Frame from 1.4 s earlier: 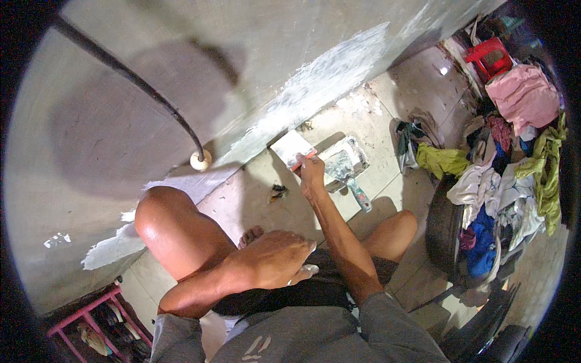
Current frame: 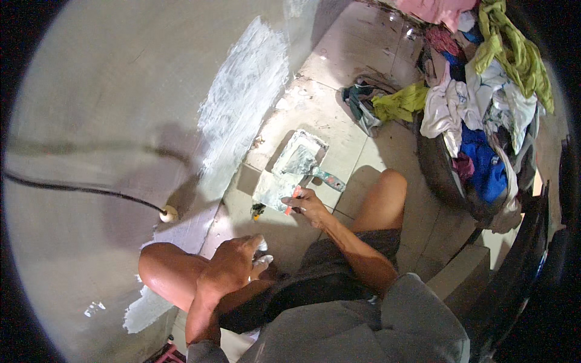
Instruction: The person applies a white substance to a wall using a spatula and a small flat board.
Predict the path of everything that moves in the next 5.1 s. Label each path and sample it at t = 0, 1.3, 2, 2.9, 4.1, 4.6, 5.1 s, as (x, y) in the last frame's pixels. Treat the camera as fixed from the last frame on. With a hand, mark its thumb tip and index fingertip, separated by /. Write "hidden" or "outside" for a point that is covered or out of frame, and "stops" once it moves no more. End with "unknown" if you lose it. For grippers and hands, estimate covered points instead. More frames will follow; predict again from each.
wide flat scraper with orange grip: (276, 191) (280, 190) (282, 191) (278, 184) (163, 110) (164, 73) (137, 19)
left hand: (267, 262)/(260, 249) (265, 253)/(255, 245) (272, 247)/(259, 241) (276, 255)/(265, 243) (268, 261)/(254, 252) (270, 259)/(256, 249) (269, 252)/(253, 246)
right hand: (284, 200)/(284, 200) (286, 195)/(288, 197) (291, 196)/(291, 195) (289, 195)/(288, 190) (181, 137)/(176, 118) (169, 67)/(167, 64) (157, 20)/(164, 13)

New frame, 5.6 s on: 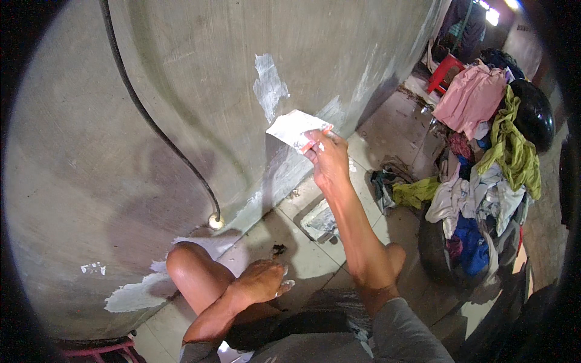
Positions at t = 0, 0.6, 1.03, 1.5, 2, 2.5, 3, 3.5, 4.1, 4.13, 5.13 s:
wide flat scraper with orange grip: (299, 131) (281, 64) (303, 130) (309, 95) (272, 149) (295, 131) (283, 77) (309, 135) (300, 96) (298, 93) (274, 78)
right hand: (309, 131)/(307, 126) (299, 67)/(295, 62) (313, 135)/(312, 129) (307, 117)/(311, 108) (279, 173)/(281, 161) (302, 132)/(300, 128) (299, 75)/(297, 72) (322, 138)/(322, 135) (310, 95)/(306, 90) (309, 91)/(305, 86) (285, 80)/(283, 75)

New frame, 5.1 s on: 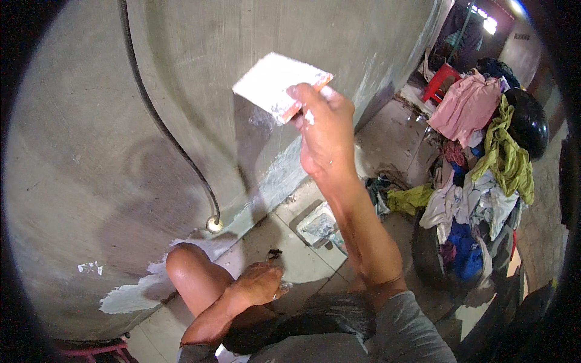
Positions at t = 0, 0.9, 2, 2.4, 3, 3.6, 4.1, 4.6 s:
wide flat scraper with orange grip: (281, 86) (284, 159) (300, 97) (289, 144) (316, 108) (303, 123) (323, 109) (260, 154)
right hand: (292, 89)/(290, 83) (285, 179)/(286, 180) (318, 106)/(313, 100) (296, 146)/(293, 144) (328, 116)/(325, 110) (307, 123)/(304, 121) (324, 127)/(322, 127) (256, 180)/(256, 164)

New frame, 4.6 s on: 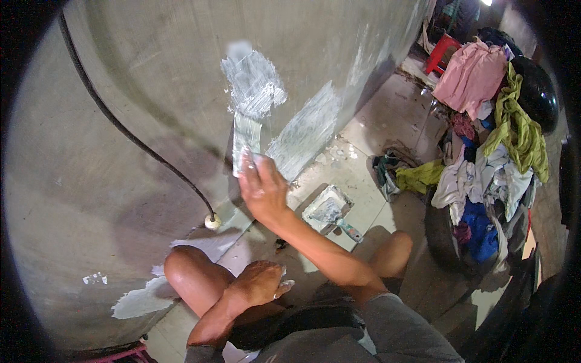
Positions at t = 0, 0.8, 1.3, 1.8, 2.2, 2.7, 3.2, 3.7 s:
wide flat scraper with orange grip: (247, 143) (293, 94) (296, 105) (289, 94) (234, 129) (211, 128) (209, 99) (306, 100)
right hand: (247, 171)/(244, 154) (298, 116)/(299, 112) (297, 128)/(300, 121) (295, 118)/(297, 117) (252, 157)/(252, 150) (233, 153)/(231, 143) (232, 133)/(229, 118) (313, 116)/(313, 115)

